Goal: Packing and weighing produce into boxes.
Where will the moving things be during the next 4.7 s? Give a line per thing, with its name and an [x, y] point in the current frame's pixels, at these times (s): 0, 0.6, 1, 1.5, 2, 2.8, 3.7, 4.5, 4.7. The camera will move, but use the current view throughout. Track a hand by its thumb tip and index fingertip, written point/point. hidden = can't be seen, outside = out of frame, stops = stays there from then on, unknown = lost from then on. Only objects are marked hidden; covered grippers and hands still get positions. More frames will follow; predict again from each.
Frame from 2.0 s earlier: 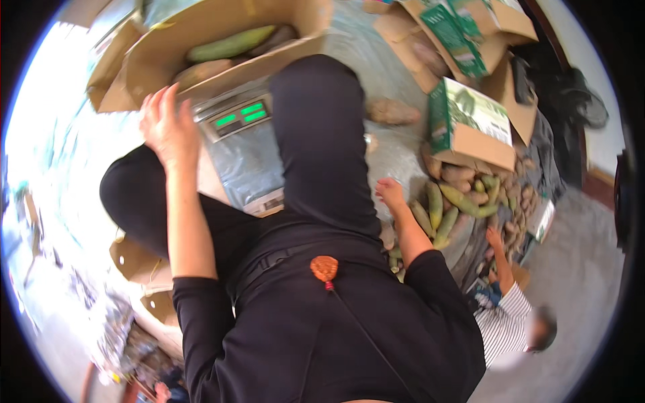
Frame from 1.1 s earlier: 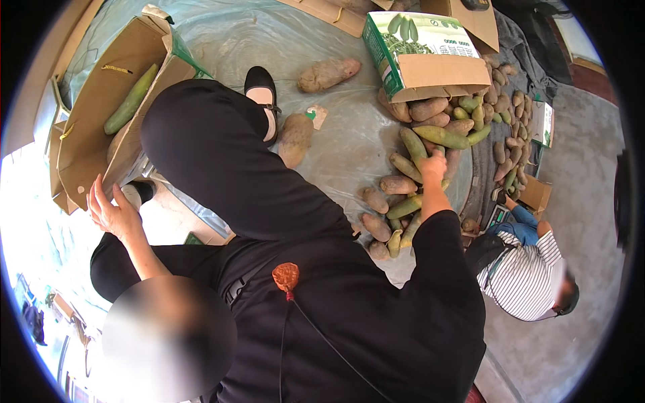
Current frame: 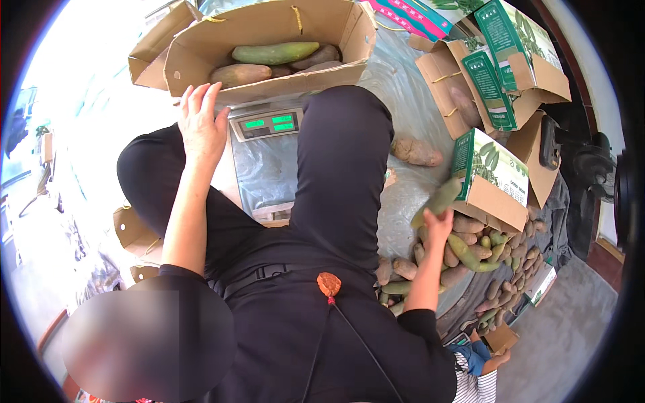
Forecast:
open cardboard gift box with yellow handles: [270, 50] [270, 50] [270, 50] [270, 50] [266, 51] [275, 46] [122, 144] [140, 171] [140, 171]
long green radish: [438, 201] [307, 26] [149, 174] stops
left hand: [224, 110]/[218, 84] [227, 108]/[222, 81] [206, 101]/[194, 80] [198, 99]/[184, 82] [169, 56]/[151, 51] [185, 72]/[188, 78] [89, 180]/[92, 184] [128, 258]/[126, 259] [153, 281]/[151, 285]
right hand: [425, 211]/[440, 203] [327, 36]/[324, 2] [369, 25]/[375, 9] [395, 27]/[401, 22] [367, 26]/[385, 35] [379, 35]/[382, 34] [135, 111]/[153, 110] [261, 68]/[267, 65] [291, 64]/[297, 60]

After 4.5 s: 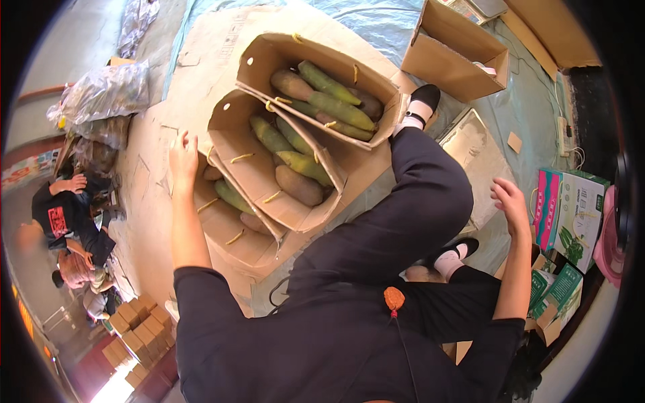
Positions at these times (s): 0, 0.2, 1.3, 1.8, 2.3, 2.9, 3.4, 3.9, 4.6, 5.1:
open cardboard gift box with yellow handles: [321, 89] [321, 89] [321, 89] [321, 89] [321, 89] [329, 95] [332, 132] [398, 241] stops
open cardboard gift box with yellow handles: [277, 161] [277, 161] [277, 161] [277, 161] [254, 186] [264, 202] stops
open cardboard gift box with yellow handles: [237, 217] [237, 217] [226, 238] [243, 277] [243, 277] [243, 277] [243, 277] hidden hidden hidden
green and white cardboard gift box: [490, 356] [490, 356] [490, 356] [490, 356] [490, 356] [490, 356] [490, 356] [490, 356] [490, 356] [476, 343]
left hand: [195, 136]/[188, 131] [197, 181]/[187, 179] [213, 257]/[212, 258] [241, 170]/[240, 181] [224, 201]/[223, 208] [300, 123]/[315, 107] [271, 150]/[276, 149] [275, 161]/[272, 151] [497, 178]/[503, 175] [476, 170]/[481, 166]
right hand: [496, 185]/[493, 179] [507, 212]/[506, 204] [515, 241]/[516, 234] [516, 237]/[516, 230] [516, 238]/[516, 231] [519, 239]/[519, 232] [519, 247]/[519, 239] [513, 235]/[517, 225] [560, 295]/[566, 288] [458, 343]/[451, 349]

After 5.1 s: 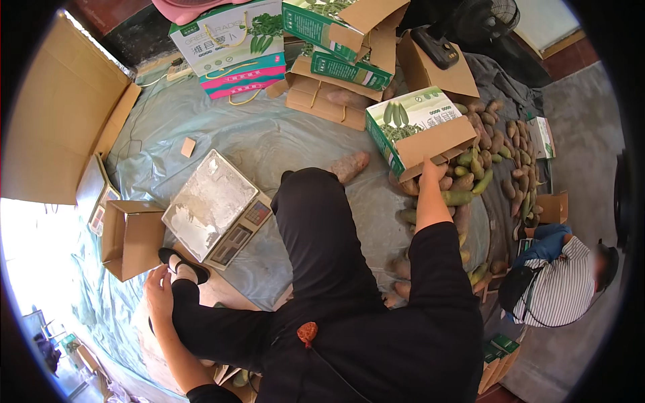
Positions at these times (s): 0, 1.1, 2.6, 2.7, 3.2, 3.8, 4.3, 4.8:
green and white cardboard gift box: [420, 131] [429, 167] [175, 224] [172, 227] [181, 218] [184, 215] stops
left hand: [166, 274]/[165, 265] [174, 272]/[173, 264] [171, 276]/[170, 269] [169, 276]/[167, 270] [169, 274]/[165, 265] [185, 268]/[176, 249] [184, 259]/[179, 255] [188, 259]/[184, 257]
right hand: [424, 155]/[437, 159] [463, 167]/[460, 160] [231, 205]/[227, 199] [226, 205]/[221, 200] [319, 144]/[314, 137] [368, 247]/[368, 244] [416, 221]/[415, 209] [414, 223]/[412, 217]

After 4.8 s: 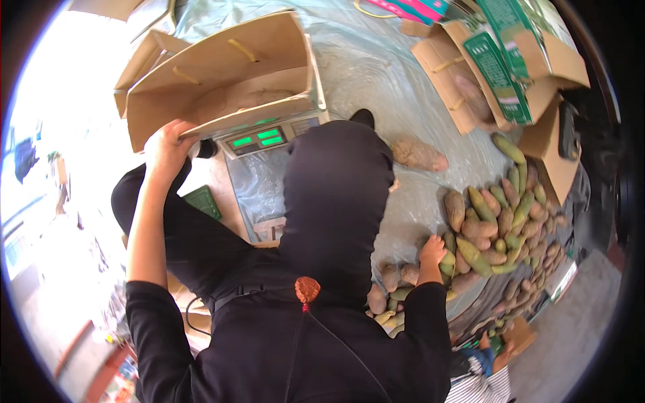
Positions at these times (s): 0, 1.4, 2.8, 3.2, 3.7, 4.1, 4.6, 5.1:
stubby green radish: [427, 245] [207, 14] [233, 117] stops
plump brown radish: [455, 209] [455, 209] [455, 209] [455, 209] [455, 209] [456, 202] [447, 208] [435, 213]
left hand: [195, 137]/[193, 132] [208, 133]/[209, 129] [213, 134]/[215, 129] [206, 131]/[204, 124] [191, 137]/[189, 130] [196, 137]/[194, 131] [194, 139]/[193, 132] [201, 139]/[201, 134]
right hand: [430, 244]/[432, 238] [230, 16]/outside [299, 13]/outside [417, 161]/[423, 152] [432, 212]/[442, 206] [444, 208]/[468, 197] [430, 229]/[449, 208] [438, 219]/[444, 205]

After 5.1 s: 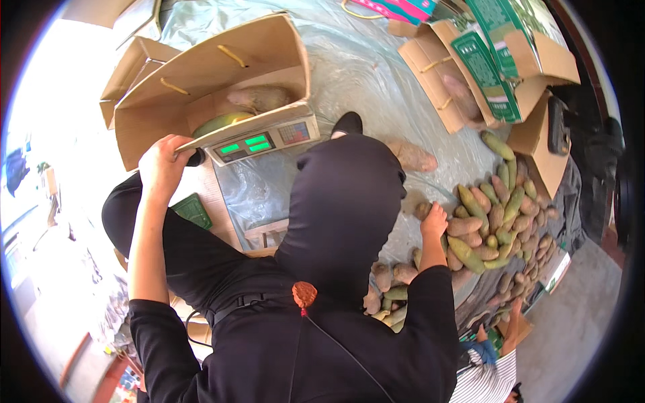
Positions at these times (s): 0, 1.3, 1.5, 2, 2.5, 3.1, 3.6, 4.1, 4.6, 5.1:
plump brown radish: [426, 213] [192, 87] [194, 104] [203, 104] stops
long green radish: [466, 254] [466, 254] [466, 254] [466, 254] [466, 254] [474, 257] [467, 261] [445, 215] [396, 24] [246, 68]
left hand: [189, 149]/[189, 144] [199, 150]/[203, 145] [197, 151]/[199, 151] [193, 149]/[197, 142] [187, 142]/[186, 134] [179, 143]/[175, 135] [185, 144]/[183, 139] [189, 147]/[189, 140] stops
right hand: [429, 218]/[435, 204] [196, 111]/[189, 62] [200, 121]/[191, 88] [245, 34]/[249, 8] [399, 198]/[404, 192] [450, 238]/[456, 233] [456, 248]/[457, 242] [451, 213]/[461, 209] [439, 37]/outside [223, 75]/[210, 46]

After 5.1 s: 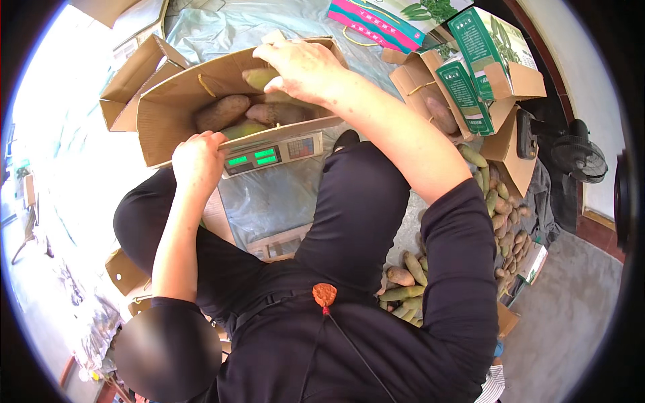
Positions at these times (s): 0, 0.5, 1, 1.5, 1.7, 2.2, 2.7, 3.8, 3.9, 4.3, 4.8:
green and white cardboard gift box: [240, 104] [247, 101] [249, 100] [258, 94] [249, 98] [244, 98] [242, 100] [246, 102] [249, 101] [243, 103] [237, 93]
long green radish: [277, 83] [275, 96] [275, 96] [275, 96] [275, 96] [275, 96] [275, 96] [275, 96] [275, 96] [275, 96] hidden
pinkish brown radish: [437, 222] [437, 222] [435, 220] [438, 227] [432, 222] [430, 215] [444, 130] [296, 114] [296, 114] hidden hidden
left hand: [222, 151]/[221, 143] [218, 148]/[215, 141] [211, 149]/[207, 142] [211, 148]/[208, 143] [206, 152]/[203, 149] [215, 153]/[214, 148] [224, 157]/[223, 153] [220, 153]/[217, 147] [222, 151]/[217, 146] [214, 147]/[209, 138] [203, 145]/[206, 122]
right hand: [270, 86]/[261, 56] [435, 123]/[439, 113] [425, 220]/[433, 216] [441, 231]/[458, 230] [437, 225]/[453, 224] [428, 212]/[442, 212] [456, 135]/[470, 119] [391, 91]/[387, 69] [423, 120]/[422, 104] [399, 232]/[403, 225] [376, 276]/[379, 270]

